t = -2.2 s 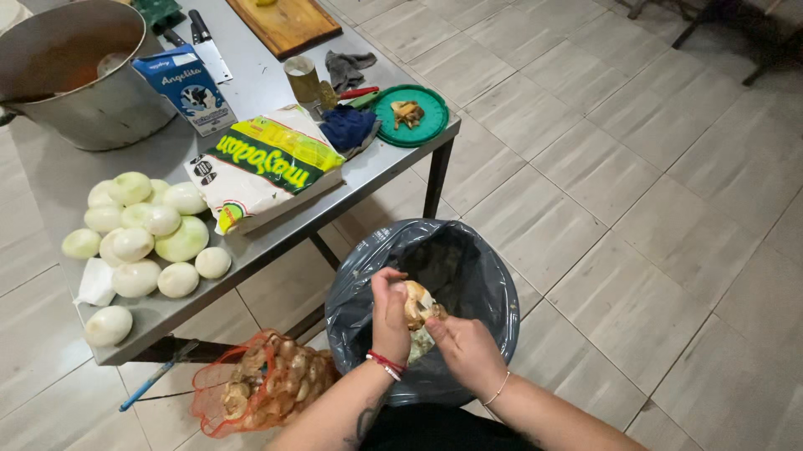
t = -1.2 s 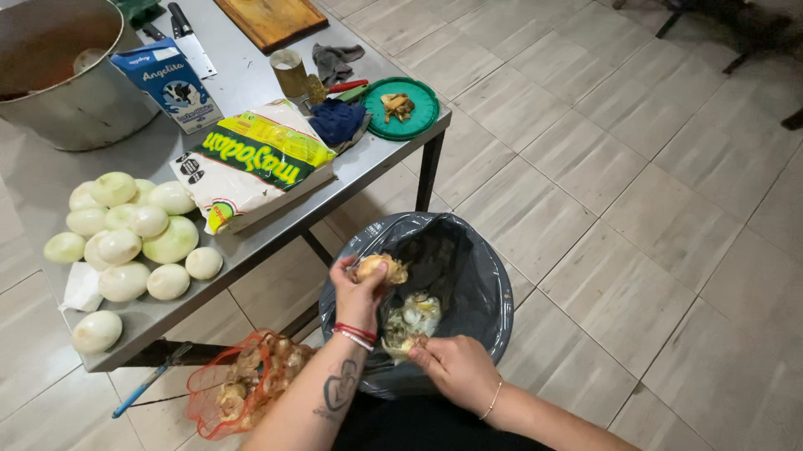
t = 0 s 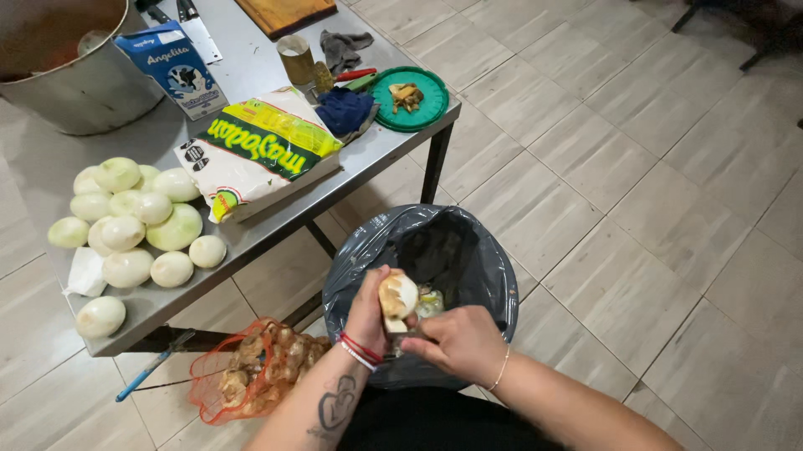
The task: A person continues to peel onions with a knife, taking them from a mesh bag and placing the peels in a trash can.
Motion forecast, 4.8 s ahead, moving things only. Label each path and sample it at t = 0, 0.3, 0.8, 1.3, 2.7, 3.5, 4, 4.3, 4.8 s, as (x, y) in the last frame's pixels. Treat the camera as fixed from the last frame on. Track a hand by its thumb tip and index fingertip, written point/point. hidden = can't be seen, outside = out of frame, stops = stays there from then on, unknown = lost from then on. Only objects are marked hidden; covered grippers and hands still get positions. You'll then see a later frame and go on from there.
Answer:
onion with loose brown skin, peeled to white: (398, 296) (379, 273) (391, 304) (405, 314) (388, 282) (400, 303) (408, 296) (411, 299) (409, 307)
small paring knife: (404, 333) (406, 334) (425, 296) (420, 314) (433, 289) (419, 304) (429, 300) stops
left hand: (389, 273)/(403, 283) (362, 258)/(385, 268) (385, 278)/(407, 293) (402, 288)/(418, 304) (385, 310)/(382, 266) (419, 338)/(400, 287) (436, 330)/(397, 286) (443, 337)/(401, 294) (441, 339)/(395, 304)
right hand: (405, 352)/(443, 353) (403, 354)/(443, 355) (417, 332)/(438, 318) (413, 334)/(448, 336) (425, 327)/(438, 315) (420, 319)/(447, 330) (431, 314)/(448, 341) (435, 319)/(449, 343) (431, 320)/(442, 337)

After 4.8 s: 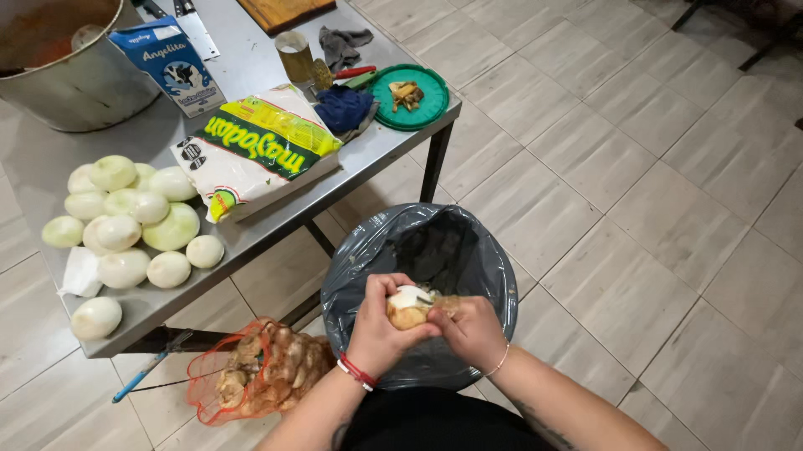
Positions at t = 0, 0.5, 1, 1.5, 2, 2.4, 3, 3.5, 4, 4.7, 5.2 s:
onion with loose brown skin, peeled to white: (409, 307) (412, 309) (409, 296) (392, 285) (354, 277) (378, 280) (395, 290) (401, 290) (404, 296) (392, 324) (392, 329)
small paring knife: (428, 302) (428, 299) hidden hidden hidden (435, 295) (427, 298) (414, 314) (418, 308) (430, 285) (430, 284)
left hand: (442, 339)/(395, 304) (397, 291)/(418, 293) (410, 284)/(404, 277) (392, 275)/(387, 277) (341, 262)/(348, 270) (370, 275)/(372, 274) (397, 296)/(382, 268) (400, 293)/(379, 274) (404, 299)/(377, 278) (385, 326)/(390, 283) (384, 332)/(410, 295)
right hand: (432, 320)/(442, 337) (426, 308)/(446, 330) (422, 316)/(432, 324) (413, 328)/(422, 326) (440, 316)/(466, 338) (433, 309)/(456, 325) (413, 322)/(440, 314) (411, 332)/(442, 335) (415, 321)/(447, 322) (447, 313)/(442, 287) (443, 306)/(451, 312)

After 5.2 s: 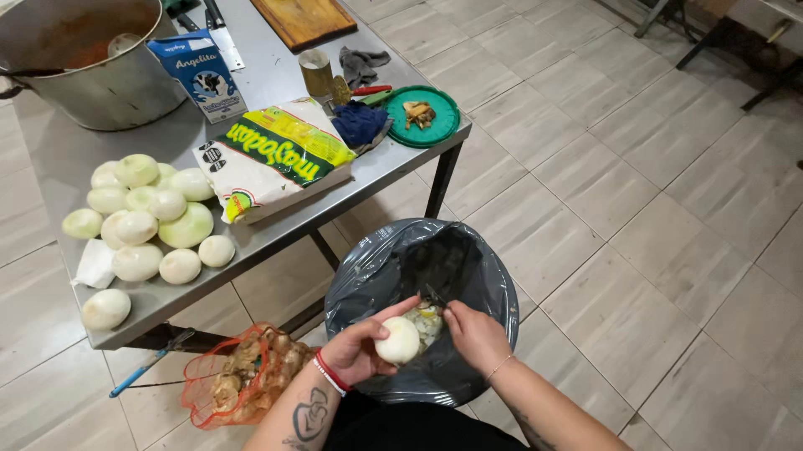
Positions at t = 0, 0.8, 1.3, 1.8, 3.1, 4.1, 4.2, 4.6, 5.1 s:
onion with loose brown skin, peeled to white: (398, 340) (391, 326) (393, 323) (407, 334) (403, 338) (409, 335) (409, 334) (407, 332) (404, 323)
small paring knife: (435, 298) (438, 299) (423, 310) (419, 311) (417, 312) (412, 312) stops
left hand: (390, 341)/(416, 308) (383, 332)/(393, 315) (389, 321)/(381, 317) (406, 322)/(423, 339) (400, 319)/(421, 351) (401, 319)/(412, 326) (403, 317)/(412, 324) (397, 319)/(413, 321) (393, 310)/(410, 314)
right hand: (447, 320)/(454, 328) (436, 326)/(442, 330) (409, 349)/(418, 317) (408, 358)/(420, 327) (406, 389)/(434, 331) (407, 378)/(431, 337) (406, 377)/(435, 338) (406, 369)/(433, 330) (406, 357)/(430, 326)

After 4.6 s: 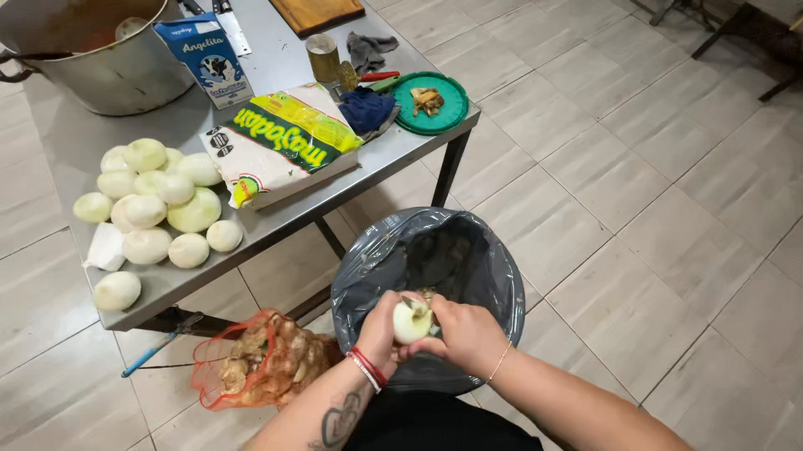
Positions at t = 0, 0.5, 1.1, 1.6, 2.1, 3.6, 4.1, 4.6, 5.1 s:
onion with loose brown skin, peeled to white: (412, 319) (409, 311) (408, 302) (407, 291) (410, 297) (406, 324) (413, 323) (381, 298) (359, 312)
left hand: (402, 306)/(418, 309) (398, 297)/(415, 302) (390, 295)/(406, 293) (412, 304)/(403, 281) (406, 294)/(416, 291) (413, 316)/(415, 316) (417, 315)/(417, 315) (374, 286)/(378, 296) (361, 307)/(353, 307)
right hand: (411, 356)/(437, 319) (410, 344)/(435, 314) (408, 325)/(438, 351) (421, 309)/(421, 332) (417, 317)/(414, 336) (410, 358)/(418, 309) (409, 354)/(429, 320) (411, 340)/(429, 337) (403, 336)/(409, 303)

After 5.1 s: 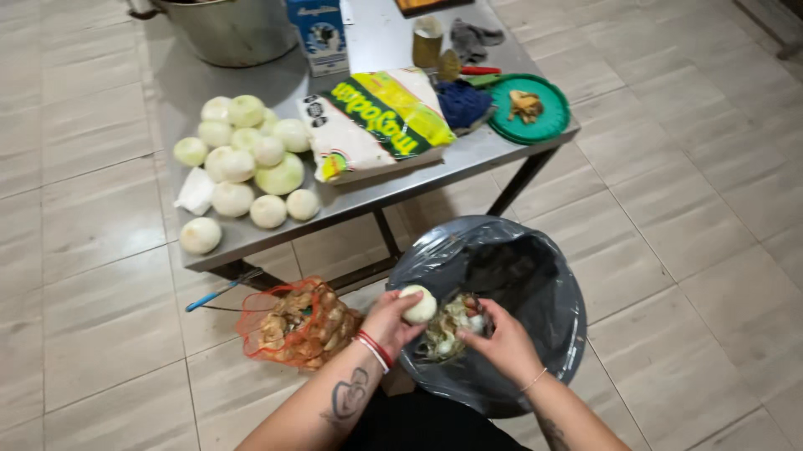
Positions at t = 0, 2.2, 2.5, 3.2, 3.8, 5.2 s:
onion with loose brown skin, peeled to white: (418, 304) (260, 96) (239, 85) stops
small paring knife: (474, 307) hidden hidden (377, 304) (343, 248) (312, 208)
left hand: (420, 301)/(411, 298) (251, 95)/(258, 100) (235, 101)/(243, 95) (189, 221)/(192, 209) (168, 267)/(171, 255) (239, 254)/(222, 224)

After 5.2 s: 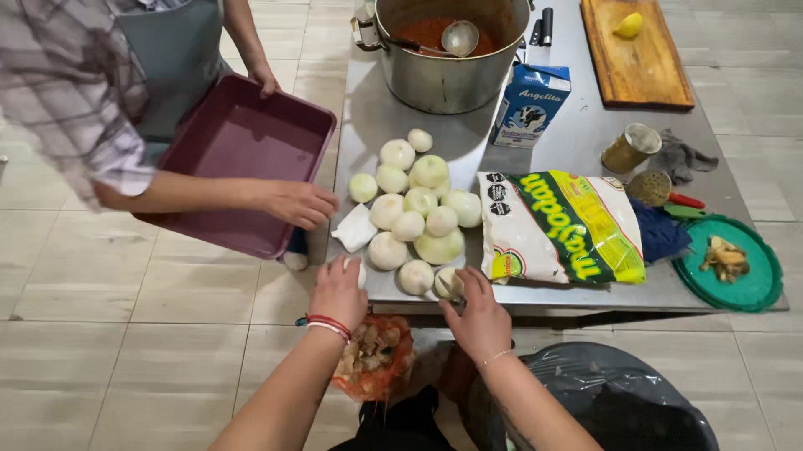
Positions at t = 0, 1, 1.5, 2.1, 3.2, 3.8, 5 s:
small paring knife: (453, 292) (452, 288) (453, 306) (437, 325) (458, 357) (470, 303) hidden
peeled white onion: (353, 272) (353, 272) (362, 285) (360, 287) (342, 291) (338, 291) (309, 254)
small peeled white onion: (448, 282) (448, 282) (448, 282) (448, 282) (448, 282) (448, 282) (464, 289)
left hand: (363, 301)/(358, 267) (370, 311)/(360, 275) (370, 313)/(362, 277) (368, 312)/(360, 277) (356, 315)/(340, 285) (360, 306)/(332, 284) (319, 267)/(301, 258)
right hand: (446, 309)/(459, 281) (440, 311)/(471, 279) (440, 317)/(455, 291) (414, 332)/(411, 330) (436, 342)/(417, 317) (459, 321)/(482, 298) (450, 303)/(480, 296)

